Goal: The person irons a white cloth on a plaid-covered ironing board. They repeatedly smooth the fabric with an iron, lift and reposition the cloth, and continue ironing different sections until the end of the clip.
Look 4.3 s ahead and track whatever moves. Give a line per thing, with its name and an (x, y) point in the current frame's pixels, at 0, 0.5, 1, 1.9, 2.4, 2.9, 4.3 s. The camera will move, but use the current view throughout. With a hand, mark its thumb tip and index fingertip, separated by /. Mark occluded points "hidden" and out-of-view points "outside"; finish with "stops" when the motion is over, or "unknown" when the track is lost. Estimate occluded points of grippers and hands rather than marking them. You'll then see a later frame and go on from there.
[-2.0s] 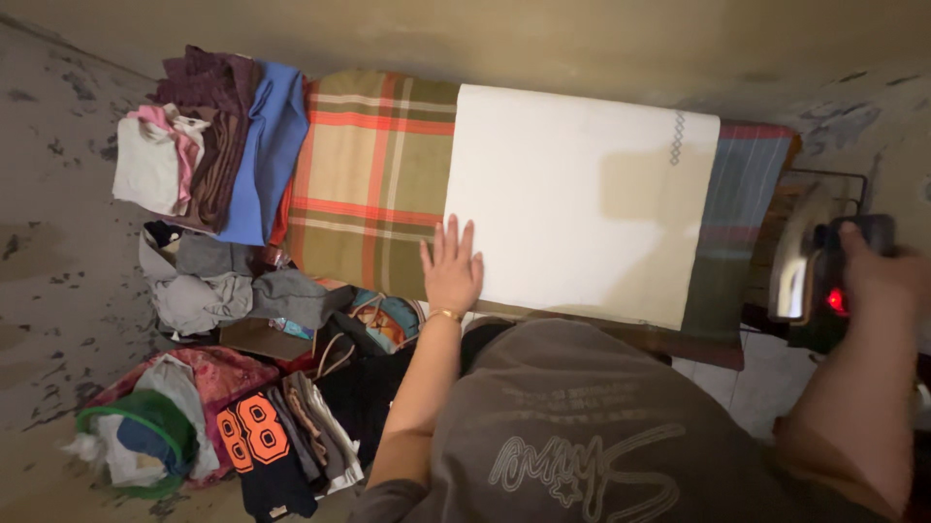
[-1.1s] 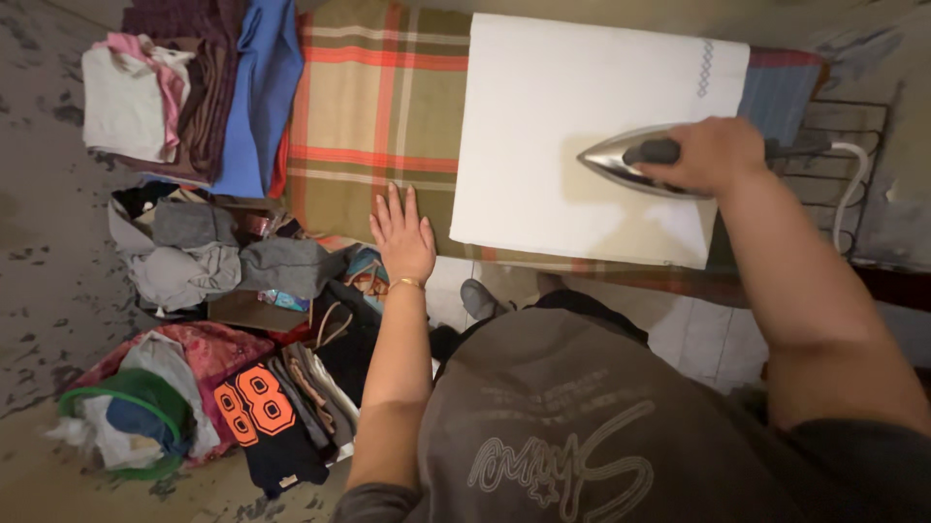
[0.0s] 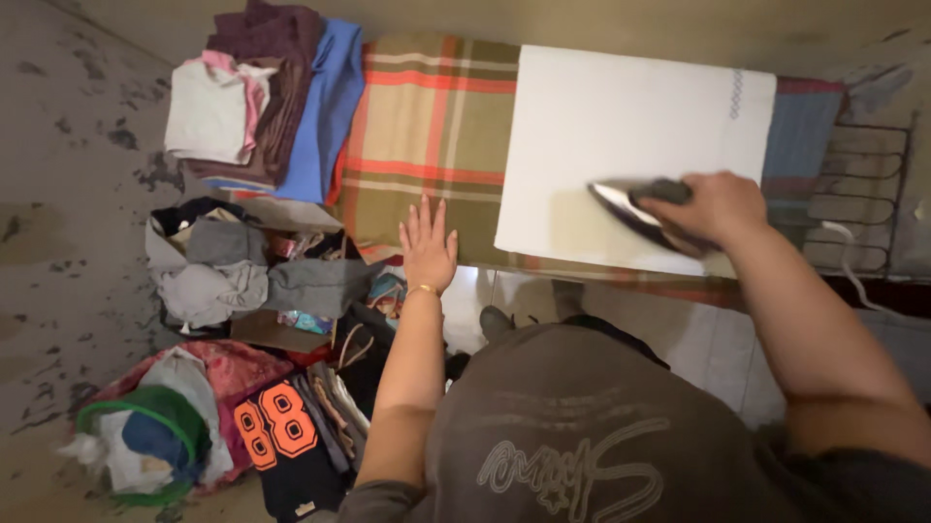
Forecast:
steel iron with dark handle: (658, 212) (569, 135) (552, 208) (571, 244) (641, 182) (653, 227) (756, 265)
left hand: (454, 234)/(441, 202) (454, 238)/(438, 206) (456, 237)/(442, 205) (453, 233)/(440, 202) (497, 208)/(486, 183) (541, 200)/(528, 163) (551, 220)/(552, 178)
right hand: (641, 212)/(680, 203) (547, 130)/(586, 126) (537, 217)/(572, 205) (553, 249)/(584, 235) (619, 178)/(660, 179) (633, 242)/(660, 226) (749, 253)/(788, 256)

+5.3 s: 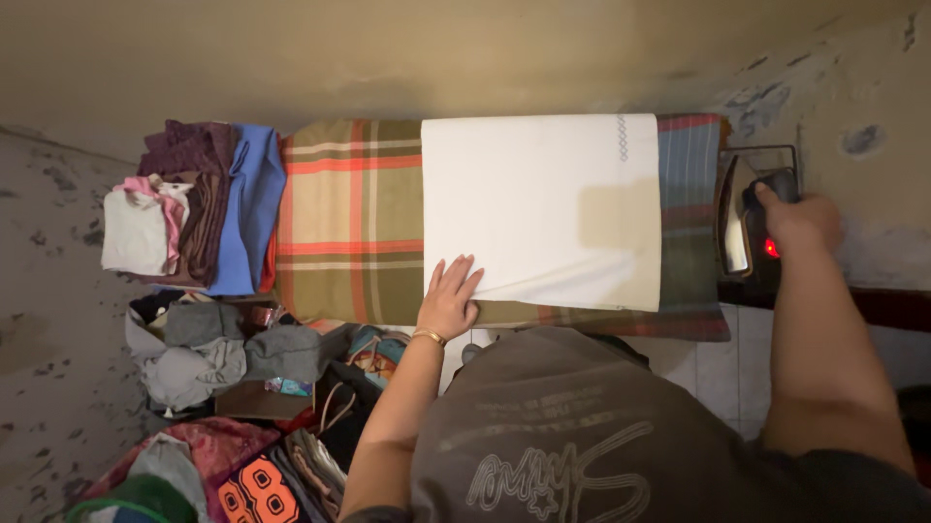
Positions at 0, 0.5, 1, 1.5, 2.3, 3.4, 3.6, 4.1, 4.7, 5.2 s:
white cloth with embroidered stripe: (541, 212) (541, 212) (541, 212) (541, 212) (543, 206) (527, 246) (525, 258) (535, 267) (522, 258) (516, 255)
left hand: (468, 300)/(479, 271) (464, 302)/(475, 269) (467, 303)/(473, 261) (459, 297)/(466, 261) (431, 297)/(447, 275) (410, 353)/(418, 343) (406, 378)/(408, 378) (406, 353)/(411, 345) (412, 199)/(408, 210) (414, 191)/(406, 186)
right hand: (758, 190)/(800, 206) (753, 183)/(790, 201) (750, 182)/(784, 198) (724, 191)/(765, 178) (631, 289)/(622, 267) (632, 378)/(623, 360) (623, 414)/(613, 393) (649, 380)/(654, 373) (633, 203)/(644, 206) (629, 198)/(642, 200)

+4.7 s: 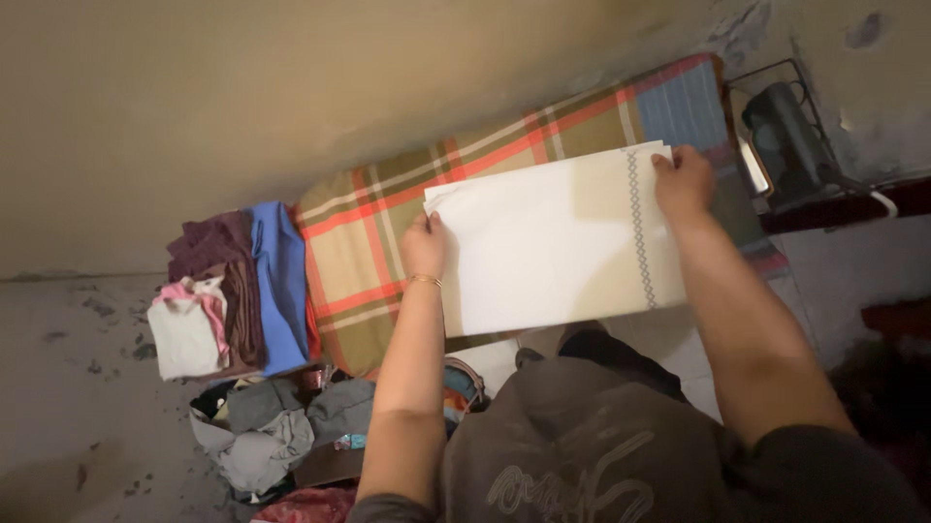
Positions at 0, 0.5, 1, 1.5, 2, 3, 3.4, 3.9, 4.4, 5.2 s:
steel iron with dark handle: (778, 145) (778, 145) (778, 145) (778, 145) (778, 145) (767, 115) (773, 114) (772, 122) (747, 161) (557, 184)
white cloth with embroidered stripe: (556, 243) (548, 241) (543, 236) (550, 223) (560, 213) stops
left hand: (434, 214)/(433, 225) (434, 206)/(425, 203) (439, 225)/(413, 223) (445, 238)/(427, 234) (508, 251)/(483, 220) (485, 262)/(464, 232) (476, 252)/(464, 226) (437, 233)/(426, 207) (444, 237)/(437, 208) (451, 246)/(437, 214)
right hand: (655, 158)/(668, 157) (650, 153)/(663, 151) (641, 182)/(662, 180) (638, 158)/(660, 140) (554, 221)/(563, 181) (770, 129)/(809, 103) (768, 88)/(808, 77) (777, 89)/(812, 91) (745, 137)/(791, 141) (546, 161)/(576, 169)

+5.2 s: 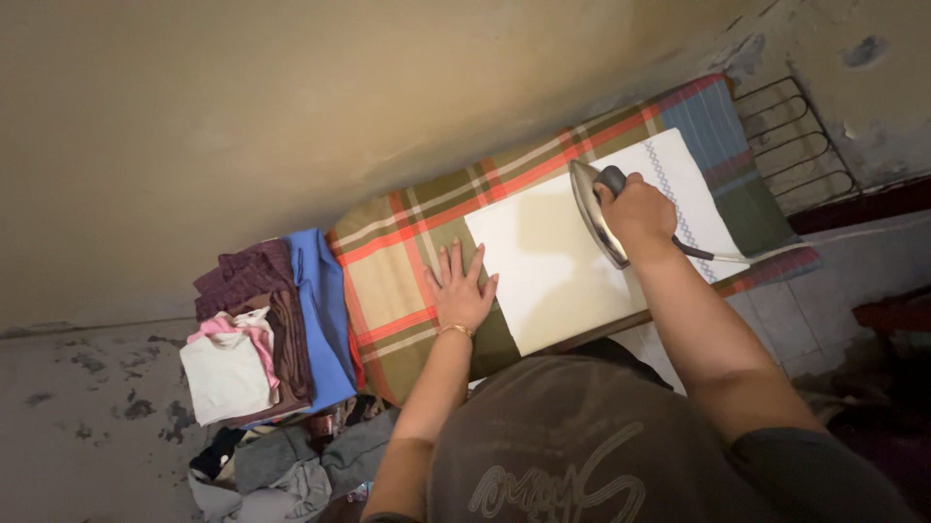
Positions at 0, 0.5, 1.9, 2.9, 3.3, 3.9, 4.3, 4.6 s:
steel iron with dark handle: (607, 211) (647, 243) (688, 220) (701, 185) (714, 243) (655, 234) (612, 239) (590, 248)
left hand: (496, 277)/(480, 245) (498, 275)/(482, 243) (497, 274)/(483, 243) (496, 278)/(483, 247) (497, 277)/(483, 247) (496, 280)/(481, 249) (488, 286)/(473, 257) (461, 311)/(441, 285)
right hand: (598, 188)/(628, 195) (640, 224)/(674, 236) (684, 201)/(720, 215) (698, 166)/(734, 178) (711, 226)/(748, 240) (646, 221)/(682, 222) (602, 225)/(636, 222) (579, 239)/(608, 229)

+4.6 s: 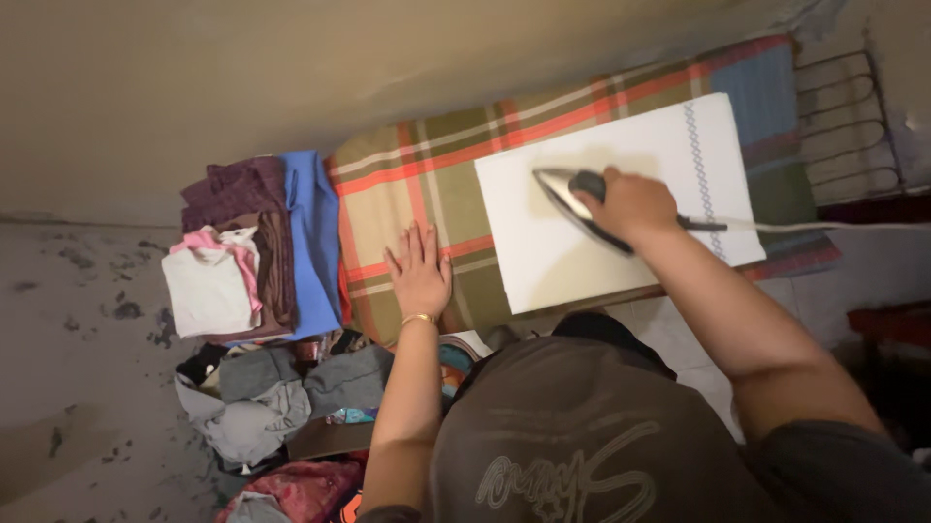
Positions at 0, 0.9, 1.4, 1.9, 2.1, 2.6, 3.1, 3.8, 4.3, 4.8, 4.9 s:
steel iron with dark handle: (586, 205) (561, 240) (557, 249) (569, 283) (571, 287) (670, 228) (655, 231) (577, 226) (519, 176) (538, 264) (536, 259)
left hand: (446, 256)/(429, 227) (449, 260)/(428, 228) (444, 257)/(428, 226) (443, 259)/(431, 228) (441, 260)/(431, 231) (538, 247)/(523, 218) (551, 255)/(534, 221) (466, 274)/(444, 244) (448, 279)/(428, 252) (439, 283)/(424, 257) (437, 284)/(424, 259)
right hand: (577, 196)/(608, 190) (551, 239)/(580, 227) (547, 251)/(579, 243) (562, 295)/(582, 272) (565, 304)/(584, 278) (664, 217)/(706, 218) (652, 221)/(685, 210) (568, 225)/(595, 209) (501, 169)/(532, 153) (526, 273)/(550, 250) (524, 269)/(547, 247)

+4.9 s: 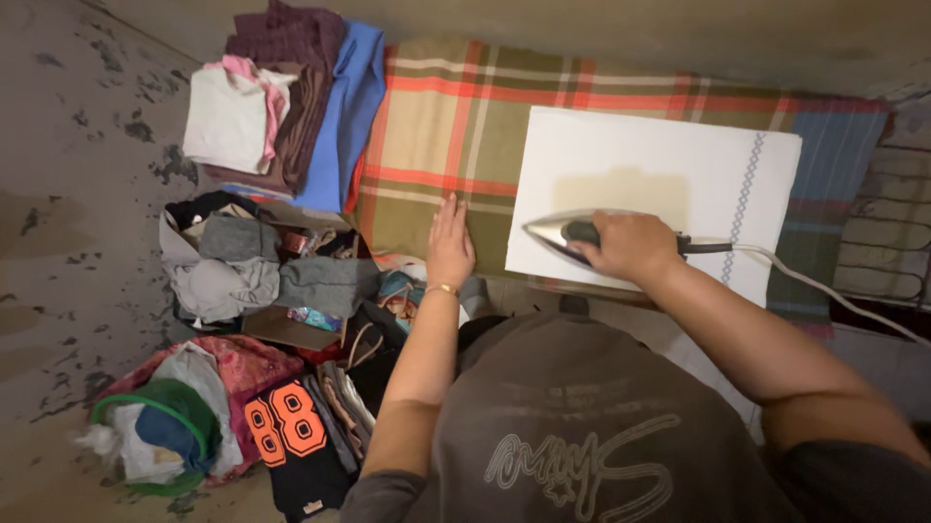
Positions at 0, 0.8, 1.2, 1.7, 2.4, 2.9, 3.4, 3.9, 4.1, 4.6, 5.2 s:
steel iron with dark handle: (585, 238) (565, 269) (664, 265) (712, 227) (633, 179) (584, 212) (587, 152) (587, 248) (643, 231) (806, 244) (872, 229)
left hand: (465, 230)/(462, 199) (448, 226)/(448, 201) (542, 229)/(528, 195) (562, 236)/(547, 196) (494, 247)/(479, 214) (472, 249)/(451, 220) (475, 248)/(454, 219) (469, 244)/(449, 216) (467, 242)/(447, 216) (569, 266)/(562, 223) (621, 274)/(637, 240)
right hand: (571, 243)/(599, 230) (554, 284)/(579, 263) (655, 258)/(697, 256) (710, 213)/(754, 219) (620, 169)/(660, 160) (573, 209)/(605, 194) (574, 142)/(613, 132) (580, 252)/(605, 235) (631, 224)/(670, 218) (816, 213)/(858, 244) (894, 193)/outside

